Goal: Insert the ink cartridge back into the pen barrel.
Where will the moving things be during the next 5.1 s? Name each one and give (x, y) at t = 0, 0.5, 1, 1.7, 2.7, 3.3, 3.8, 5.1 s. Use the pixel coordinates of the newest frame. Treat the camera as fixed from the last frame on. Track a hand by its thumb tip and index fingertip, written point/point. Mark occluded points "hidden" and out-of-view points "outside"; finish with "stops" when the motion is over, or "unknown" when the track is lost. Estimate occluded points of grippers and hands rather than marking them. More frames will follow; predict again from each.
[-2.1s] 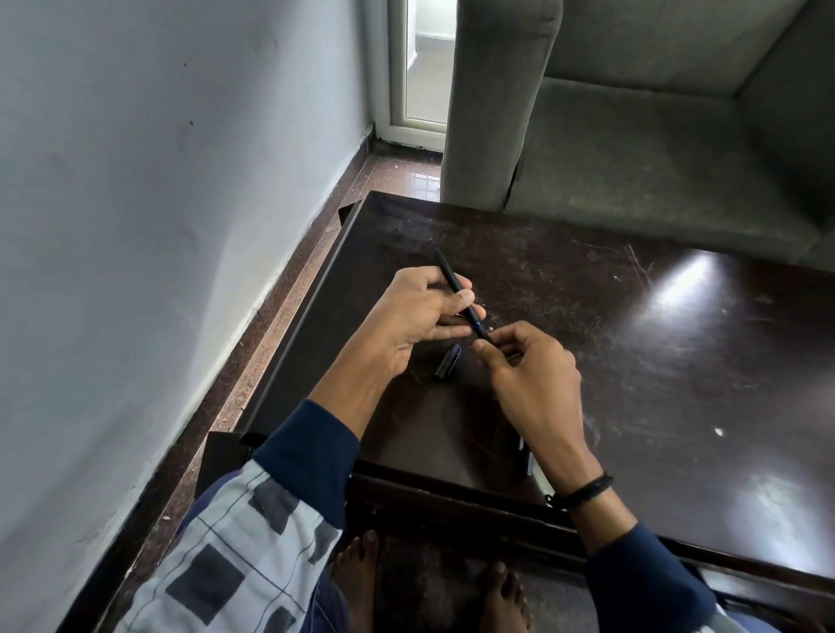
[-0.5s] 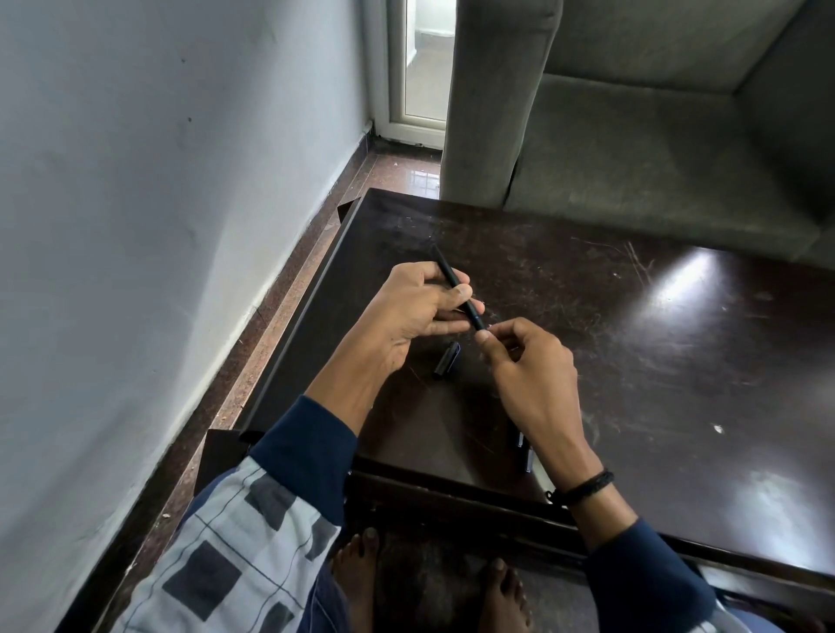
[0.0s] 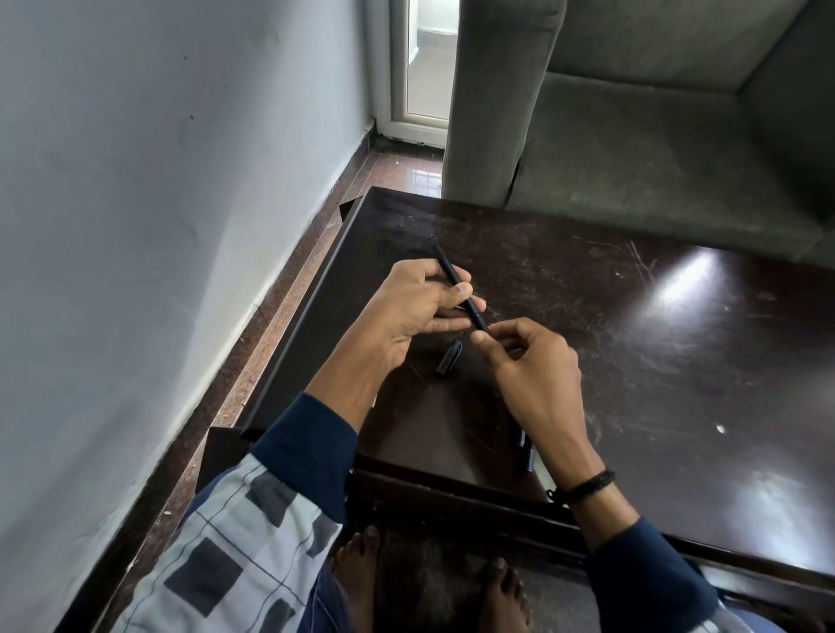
black pen: (462, 290) (467, 294) (462, 290) (431, 271) (442, 280) (454, 292) (465, 300) (475, 299)
black pen cap: (449, 358) (449, 358) (449, 358) (449, 358) (475, 340) (479, 334) (488, 338) (504, 328)
left hand: (464, 291)/(469, 282) (470, 295)/(475, 287) (464, 291)/(470, 283) (428, 263)/(437, 256) (438, 271)/(448, 263) (456, 286)/(460, 277) (467, 298)/(470, 292) (412, 246)/(399, 230)
right hand: (477, 331)/(484, 337) (480, 333)/(485, 346) (475, 329)/(476, 348) (476, 364)/(458, 341) (474, 347)/(474, 337) (472, 341)/(474, 329) (482, 344)/(481, 336) (504, 336)/(504, 324)

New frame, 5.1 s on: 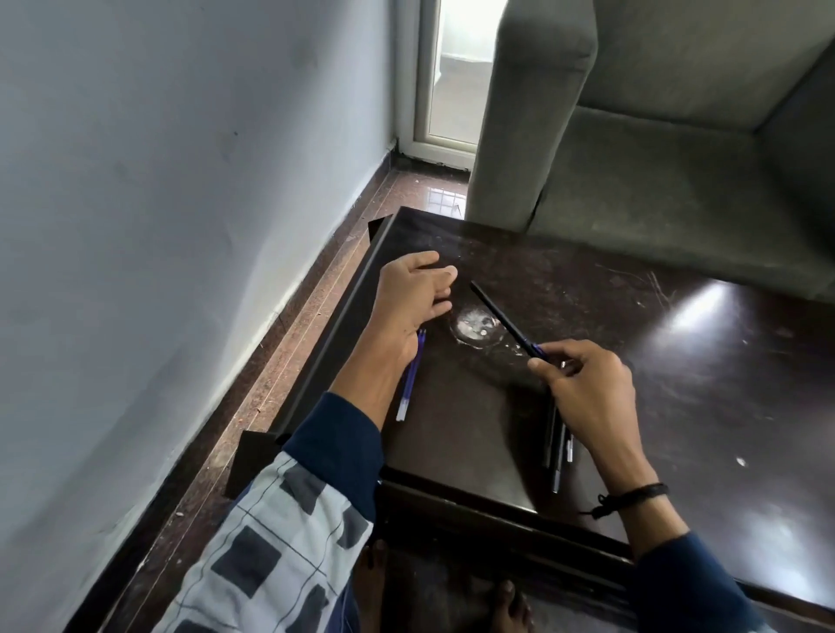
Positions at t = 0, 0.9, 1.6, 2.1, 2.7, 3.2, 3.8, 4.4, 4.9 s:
black pen: (509, 324) (501, 292) stops
black pen cap: (535, 352) (537, 302) stops
black pen barrel: (549, 435) (549, 435) (549, 435) (544, 413) (529, 400) (527, 381) (558, 365) (560, 363) (578, 379)
black pen cap with blue clip: hidden hidden (557, 376) (544, 373) (511, 368) (499, 341) (520, 331) (512, 325) (485, 346)
left hand: (451, 270)/(437, 254) (439, 262)/(436, 250) (447, 265)/(443, 253) (450, 267)/(449, 254) (485, 288)/(487, 285) (501, 330)/(507, 322) (527, 334)/(527, 322) (512, 316)/(515, 309) (493, 358)/(490, 345)
right hand: (534, 360)/(534, 349) (531, 310)/(535, 291) (565, 401)/(566, 408) (543, 395)/(549, 400) (520, 388)/(529, 373) (510, 377)/(518, 355) (531, 351)/(514, 353) (527, 347)/(515, 372) (553, 343)/(538, 356)

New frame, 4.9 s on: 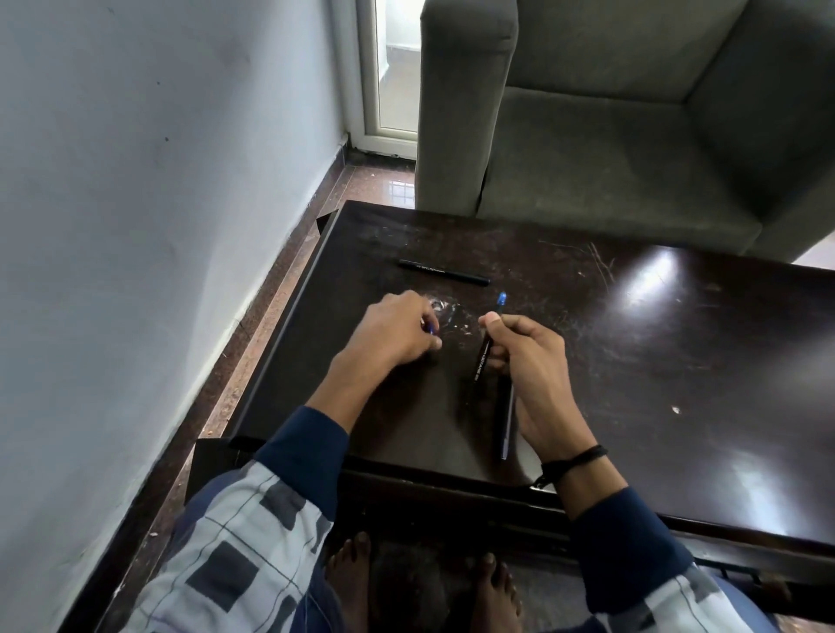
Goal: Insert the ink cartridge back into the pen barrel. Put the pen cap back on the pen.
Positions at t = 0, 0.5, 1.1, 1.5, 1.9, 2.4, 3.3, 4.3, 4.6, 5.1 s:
black pen barrel: (487, 345) (469, 334) (443, 292) (440, 290) (434, 286) stops
black pen cap with blue clip: (428, 328) (427, 357) stops
blue and black pen grip section: (500, 304) (513, 313) (470, 326) (466, 331) (460, 325) (458, 325) (464, 338) (461, 330) stops
left hand: (439, 339)/(436, 326) (465, 310)/(448, 320) (452, 291)/(456, 289) (448, 281)/(450, 286) stops
right hand: (489, 317)/(478, 331) (492, 315)/(492, 320) (474, 328)/(467, 327) (468, 337)/(463, 332) (461, 331)/(460, 321) (461, 328)/(464, 320) (470, 321)/(464, 321) (463, 335)/(463, 330) (469, 325)/(464, 324) (467, 333)/(464, 328)

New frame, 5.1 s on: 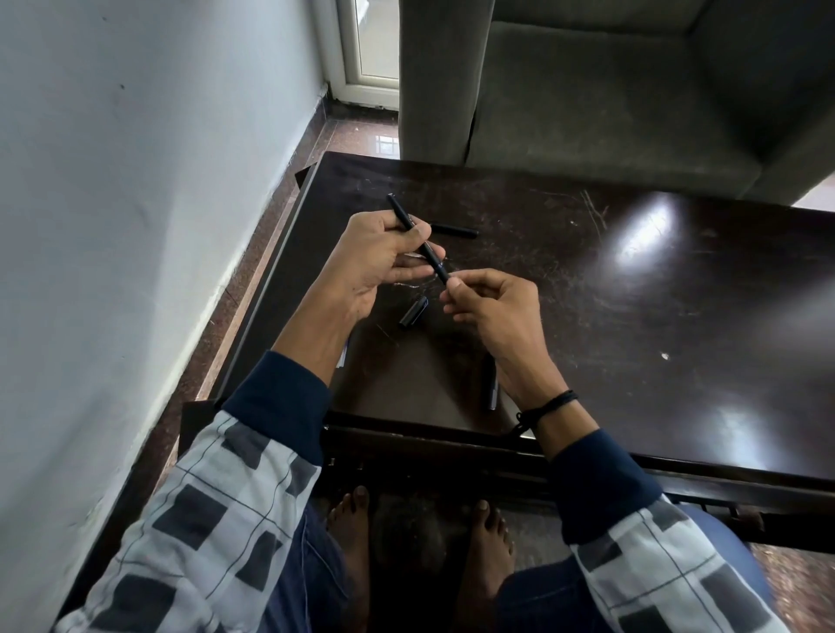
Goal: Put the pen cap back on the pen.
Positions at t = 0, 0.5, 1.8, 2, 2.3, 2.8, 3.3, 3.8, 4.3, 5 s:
black pen barrel: (417, 238) (418, 237) (414, 231) (413, 231) (413, 231) (413, 230) (411, 230) (391, 217) (384, 212) (384, 211)
left hand: (424, 230)/(429, 234) (425, 229)/(430, 233) (424, 228)/(429, 232) (423, 228)/(428, 232) (422, 228)/(428, 231) (422, 228)/(428, 231) (421, 226)/(427, 230) (403, 215)/(409, 219) (396, 209)/(399, 213) (395, 208)/(399, 213)
right hand: (452, 283)/(450, 278) (446, 287)/(451, 279) (447, 278)/(452, 274) (450, 284)/(450, 279) (448, 278)/(451, 273) (441, 290)/(448, 277) (441, 291)/(444, 278) (439, 297)/(439, 284) stops

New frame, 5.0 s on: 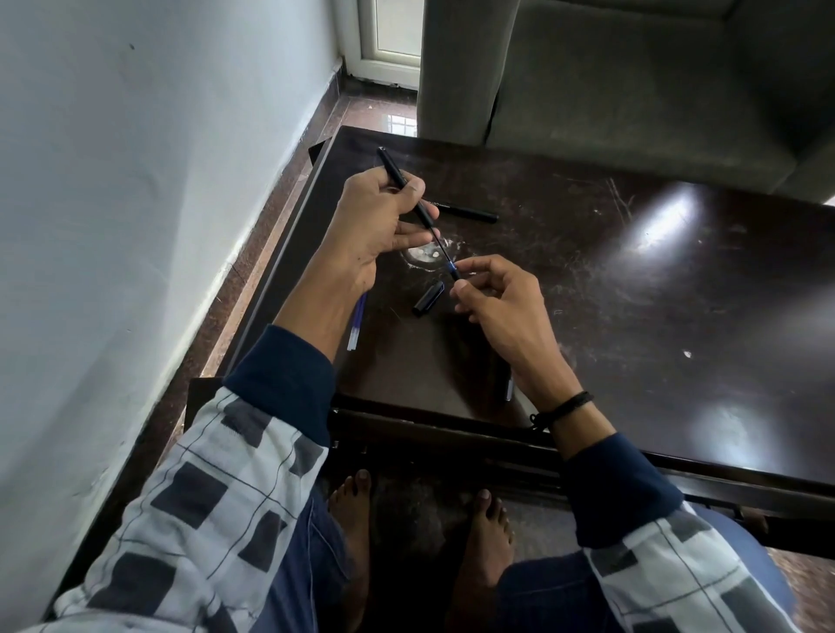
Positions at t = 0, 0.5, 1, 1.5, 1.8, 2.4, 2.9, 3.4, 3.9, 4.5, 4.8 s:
black pen barrel: (406, 187) (406, 187) (406, 185) (403, 183) (398, 178) (383, 171) (392, 174) (394, 176) (410, 186) stops
blue and black pen grip section: (454, 271) (453, 275) (445, 278) (447, 278) (449, 276) (452, 287) (449, 312) stops
left hand: (417, 183)/(421, 189) (418, 185)/(422, 188) (421, 183)/(422, 190) (416, 180)/(420, 186) (411, 177)/(413, 181) (396, 167)/(400, 171) (403, 170)/(407, 175) (406, 172)/(410, 177) (423, 184)/(426, 188) stops
right hand: (460, 282)/(456, 265) (455, 282)/(453, 264) (449, 283)/(447, 270) (456, 285)/(449, 262) (457, 285)/(450, 265) (458, 293)/(454, 274) (456, 314)/(453, 304) (445, 300)/(458, 296) (443, 282)/(450, 277) (452, 278)/(454, 280) (457, 276)/(457, 280)

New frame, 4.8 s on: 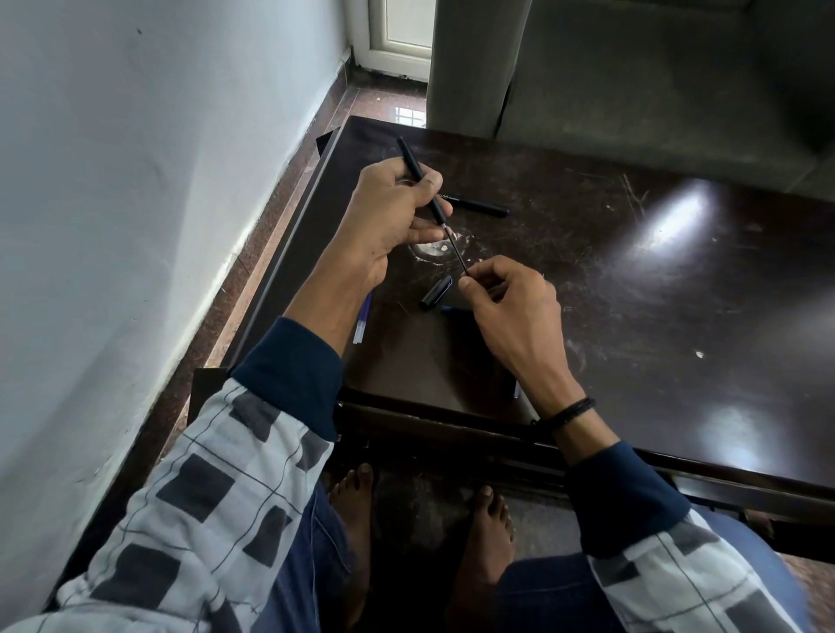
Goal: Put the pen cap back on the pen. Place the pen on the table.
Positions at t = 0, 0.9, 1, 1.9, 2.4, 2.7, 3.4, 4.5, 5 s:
black pen barrel: (421, 179) (398, 168) stops
dark ink cartridge with clear end: (457, 251) (474, 240) (500, 229) (569, 274) (592, 304) (581, 318) (549, 337) stops
blue ink cartridge: (363, 317) (363, 317) (363, 317) (363, 317) (363, 317) (363, 317) (363, 317) (402, 293) (398, 291)
left hand: (434, 179)/(435, 183) (412, 164)/(416, 170) stops
right hand: (467, 273)/(466, 277) (505, 280)/(500, 275) (529, 272)/(525, 265) (620, 272)/(590, 264) (624, 266)/(596, 263) (603, 275)/(577, 276) (545, 281)/(518, 279) (402, 348)/(381, 328) (389, 347)/(366, 333)

